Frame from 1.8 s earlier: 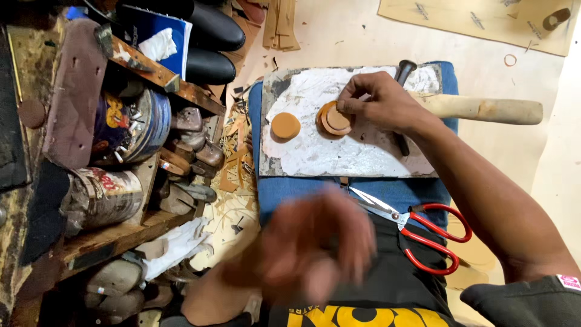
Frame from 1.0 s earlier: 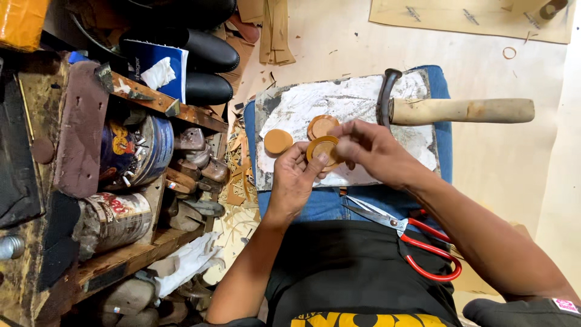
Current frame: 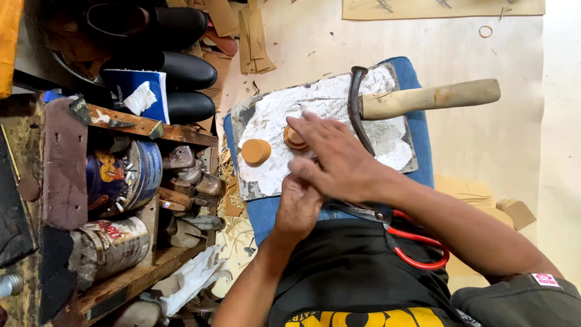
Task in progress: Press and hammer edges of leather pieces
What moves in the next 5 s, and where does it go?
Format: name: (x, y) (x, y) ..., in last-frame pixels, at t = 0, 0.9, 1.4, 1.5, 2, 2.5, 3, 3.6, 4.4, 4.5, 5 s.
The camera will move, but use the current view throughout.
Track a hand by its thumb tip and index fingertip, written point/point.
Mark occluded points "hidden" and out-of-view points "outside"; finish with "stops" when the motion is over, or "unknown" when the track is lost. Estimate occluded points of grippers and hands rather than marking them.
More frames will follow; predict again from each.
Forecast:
round tan leather piece: (313, 163) (326, 177) hidden hidden hidden (312, 167) (317, 171) (317, 173) (308, 174) stops
left hand: (324, 179)/(333, 171) (330, 182)/(332, 168) (335, 184)/(331, 166) (335, 185)/(333, 179) (337, 172)/(331, 164) (321, 172)/(308, 160) (323, 177)/(309, 161) (328, 179)/(324, 165) (320, 178)/(310, 168) (323, 178)/(317, 172) (320, 180)/(305, 167)
right hand: (288, 165)/(289, 122) (295, 132)/(285, 119) (267, 166)/(271, 128) (277, 143)/(271, 129) (275, 170)/(272, 130) (314, 125)/(297, 102) (315, 105)/(289, 102) (298, 114)/(280, 123) (307, 108)/(283, 105) (279, 131)/(269, 119) (305, 112)/(280, 104)

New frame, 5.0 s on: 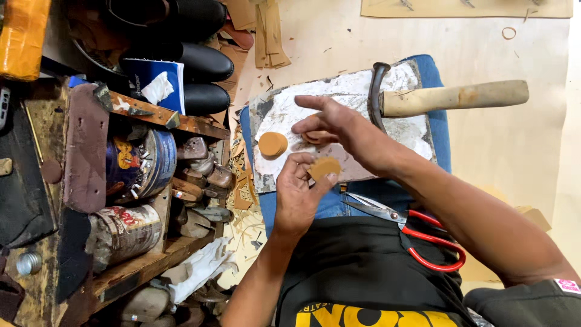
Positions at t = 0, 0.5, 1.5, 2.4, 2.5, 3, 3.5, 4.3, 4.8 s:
round tan leather piece: (324, 169) (325, 169) hidden hidden hidden (308, 167) (301, 178) (297, 186) (298, 193)
left hand: (335, 175)/(320, 161) (336, 175)/(327, 159) (339, 178)/(339, 166) (342, 183)/(339, 173) (342, 179)/(335, 164) (297, 176)/(310, 168) (298, 180)/(297, 166) (295, 187)/(296, 167) (300, 190)/(302, 170)
right hand: (327, 105)/(298, 97) (309, 111)/(284, 109) (285, 157)/(270, 141) (285, 161)/(272, 129) (283, 164)/(268, 148) (305, 177)/(305, 157) (313, 185)/(312, 159) (312, 178)/(306, 183) (312, 192)/(312, 194)

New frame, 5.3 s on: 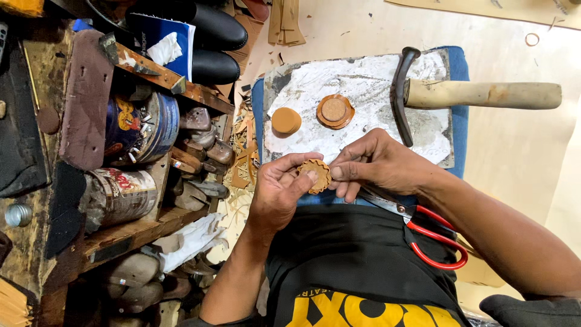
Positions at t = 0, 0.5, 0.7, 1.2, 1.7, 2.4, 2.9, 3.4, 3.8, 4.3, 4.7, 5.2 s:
round tan leather piece: (314, 176) (318, 179) (320, 181) (318, 171) (319, 171) (321, 169) (317, 165) (315, 164) (314, 162) (322, 167) (318, 165) (317, 164)
left hand: (317, 174)/(319, 156) (320, 180)/(326, 162) (323, 182)/(330, 166) (318, 169)/(320, 153) (320, 168)/(320, 152) (323, 169)/(322, 151) (319, 164)/(317, 146) (315, 160)/(313, 144) (314, 158)/(309, 143) (324, 165)/(319, 147) (319, 160)/(315, 146) (317, 159)/(314, 145)
right hand: (331, 177)/(328, 180) (333, 179)/(334, 184) (339, 181)/(334, 184) (337, 168)/(334, 174) (337, 171)/(334, 174) (338, 170)/(337, 173) (335, 167)/(330, 167) (332, 167)/(328, 166) (332, 165)/(327, 165) (339, 169)/(339, 174) (334, 167)/(330, 168) (334, 169)/(330, 169)

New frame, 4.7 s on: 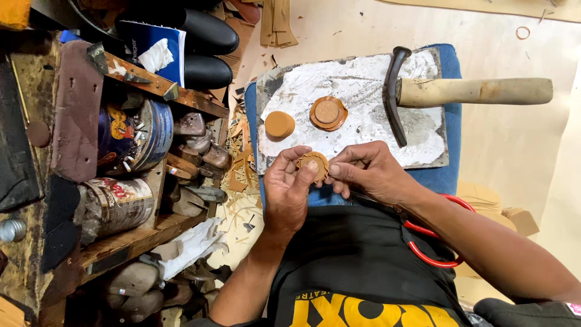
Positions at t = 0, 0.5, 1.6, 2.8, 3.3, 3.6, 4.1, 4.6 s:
left hand: (313, 163)/(308, 149) (311, 162)/(307, 148) (308, 159)/(300, 152) (315, 164)/(309, 157) (311, 161)/(308, 150) (312, 160)/(308, 151) (316, 165)/(310, 152) (325, 171)/(320, 156)
right hand: (328, 170)/(324, 171) (328, 172)/(324, 172) (329, 166)/(323, 165) (332, 161)/(340, 167) (327, 166)/(325, 167) (328, 171)/(325, 167) (332, 173)/(330, 173) (339, 178)/(336, 181)

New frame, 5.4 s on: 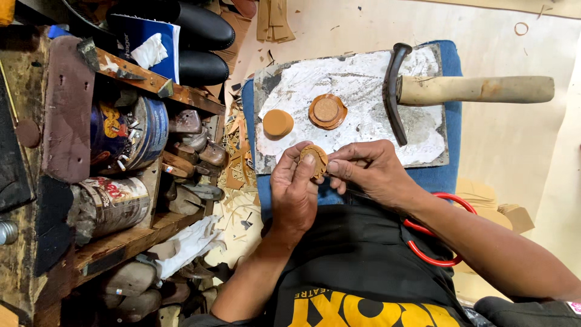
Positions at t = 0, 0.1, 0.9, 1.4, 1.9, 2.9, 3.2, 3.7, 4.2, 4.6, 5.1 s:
round tan leather piece: (312, 162) (312, 162) (318, 167) (329, 171) (334, 179) (345, 190) (348, 197) (351, 204) (354, 199) (347, 189) (345, 185)
left hand: (310, 156)/(309, 144) (309, 157)/(307, 145) (317, 163)/(313, 149) (331, 168)/(326, 154) (337, 175)/(337, 162) (351, 184)/(351, 168) (354, 191)/(354, 174) (360, 199)/(360, 182) (361, 194)/(362, 179) (351, 184)/(347, 171) (349, 178)/(343, 167)
right hand: (329, 167)/(325, 163) (328, 167)/(324, 164) (337, 171)/(334, 173) (350, 170)/(346, 174) (349, 179)/(346, 182) (361, 193)/(356, 192) (362, 203)/(358, 201) (368, 208)/(367, 209) (370, 198)/(369, 203) (363, 186)/(357, 191) (359, 190)/(355, 191)

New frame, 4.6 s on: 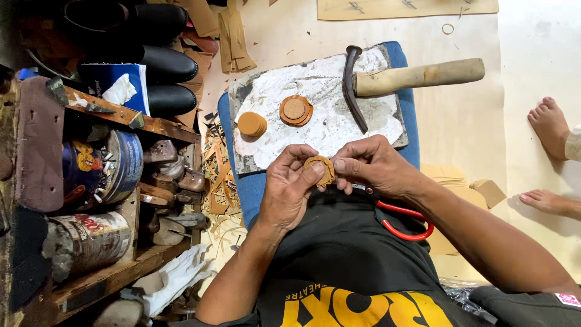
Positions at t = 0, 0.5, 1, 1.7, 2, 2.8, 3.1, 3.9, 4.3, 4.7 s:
round tan leather piece: (319, 171) (316, 167) (323, 166) (319, 158) (322, 156) (320, 155) (322, 154) (325, 150) (329, 154) (333, 155)
left hand: (321, 165)/(316, 155) (319, 160)/(312, 152) (324, 165)/(316, 150) (321, 158)/(307, 147) (322, 157)/(310, 147) (321, 154)/(307, 153) (320, 154)/(305, 158) (324, 153)/(309, 154) (328, 156)/(313, 153) (332, 158)/(320, 149)
right hand: (332, 165)/(329, 172) (329, 169)/(326, 171) (336, 162)/(334, 164) (332, 158)/(329, 161) (334, 156)/(334, 162) (335, 158)/(330, 159) (338, 155)/(334, 156) (341, 147)/(337, 157) (341, 150)/(342, 160) (346, 144)/(344, 156)

